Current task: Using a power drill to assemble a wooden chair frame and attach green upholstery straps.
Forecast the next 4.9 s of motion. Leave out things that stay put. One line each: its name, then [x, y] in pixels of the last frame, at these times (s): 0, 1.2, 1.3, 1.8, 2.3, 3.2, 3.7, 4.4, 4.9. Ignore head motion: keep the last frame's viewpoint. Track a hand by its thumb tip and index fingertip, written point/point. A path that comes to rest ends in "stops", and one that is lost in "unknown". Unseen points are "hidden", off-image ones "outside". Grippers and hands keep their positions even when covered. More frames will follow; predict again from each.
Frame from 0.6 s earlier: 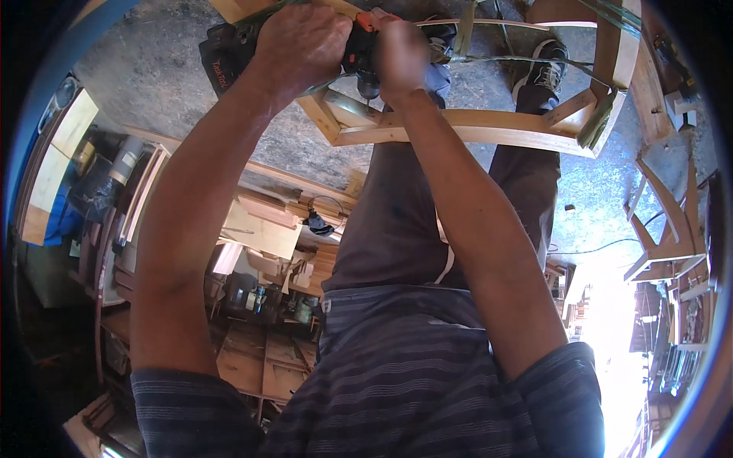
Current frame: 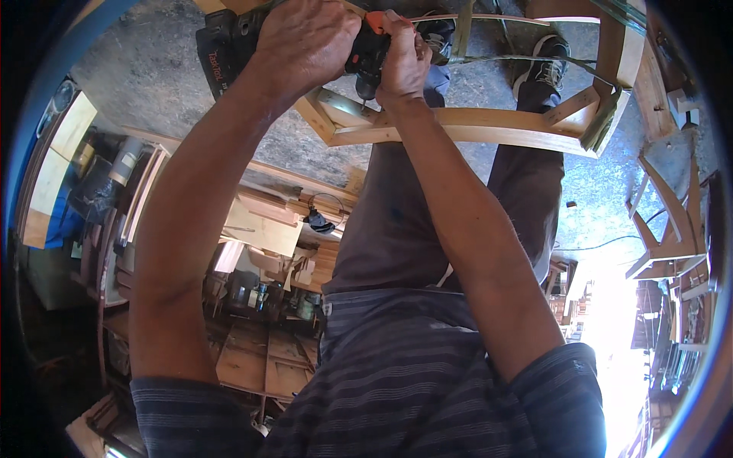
black and orange cordless drill: [309, 50] [304, 65] [304, 66] [303, 69] [302, 71] [308, 45] [315, 21] [326, 20] [312, 21]
left hand: [335, 35]/[331, 31] [335, 50]/[331, 47] [334, 52]/[330, 49] [329, 57]/[328, 54] [333, 59]/[327, 61] [329, 34]/[324, 32] [335, 22]/[346, 14] [345, 23]/[358, 14] [329, 16]/[337, 8]
right hand: [395, 18]/[381, 19] [381, 27]/[366, 31] [378, 30]/[365, 33] [374, 33]/[362, 36] [375, 35]/[361, 37] [382, 17]/[374, 24] [414, 20]/[394, 18] [416, 26]/[393, 26] [399, 14]/[376, 21]

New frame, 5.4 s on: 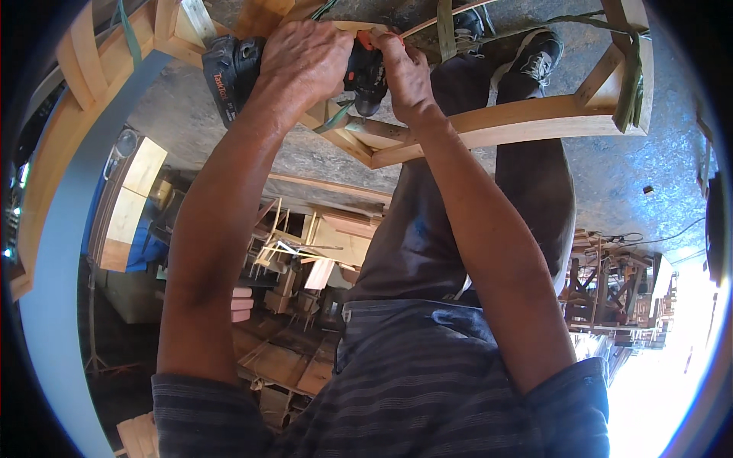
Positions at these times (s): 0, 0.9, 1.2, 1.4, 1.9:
black and orange cordless drill: [305, 70] [309, 84] [305, 87] [309, 88] [320, 77]
left hand: [322, 62]/[328, 51] [326, 70]/[326, 68] [324, 69]/[322, 73] [332, 70]/[331, 68] [340, 86]/[341, 71]
right hand: [377, 37]/[368, 44] [378, 55]/[364, 53] [374, 60]/[358, 58] [380, 62]/[363, 59] [478, 104]/[483, 98]

